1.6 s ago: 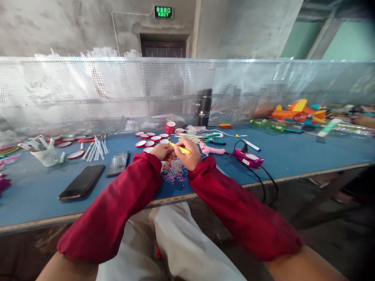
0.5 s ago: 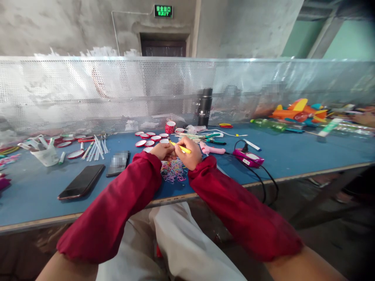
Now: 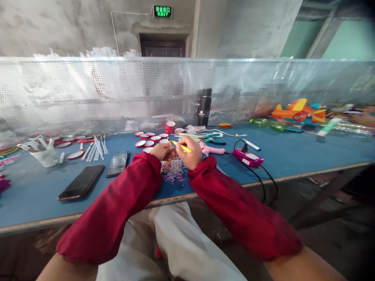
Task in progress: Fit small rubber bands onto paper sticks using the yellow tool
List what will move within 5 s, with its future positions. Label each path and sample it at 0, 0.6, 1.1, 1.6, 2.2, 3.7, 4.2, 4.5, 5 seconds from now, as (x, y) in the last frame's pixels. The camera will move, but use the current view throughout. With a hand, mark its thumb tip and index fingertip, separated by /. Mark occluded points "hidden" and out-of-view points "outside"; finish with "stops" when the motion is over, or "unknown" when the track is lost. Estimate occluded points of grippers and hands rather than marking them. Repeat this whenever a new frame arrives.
yellow hook tool: (183, 148) (182, 149) (184, 147) (181, 149) (182, 149) (187, 141) stops
left hand: (177, 148)/(178, 149) (177, 149)/(177, 150) (177, 148)/(177, 150) (176, 148)/(177, 150) (176, 149)/(176, 150) (184, 154)/(179, 155) (183, 151)/(179, 154) (183, 154)/(178, 154) (179, 149)/(177, 154)
right hand: (178, 144)/(179, 147) (176, 145)/(177, 147) (177, 145)/(179, 147) (176, 145)/(178, 147) (176, 145)/(178, 147) (176, 143)/(180, 139) stops

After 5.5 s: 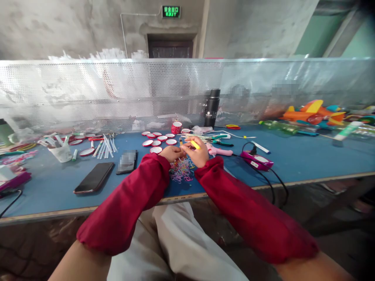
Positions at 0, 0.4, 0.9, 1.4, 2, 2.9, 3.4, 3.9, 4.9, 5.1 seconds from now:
right hand: (182, 146)/(185, 141) (191, 138)/(188, 138) (186, 145)/(187, 145) stops

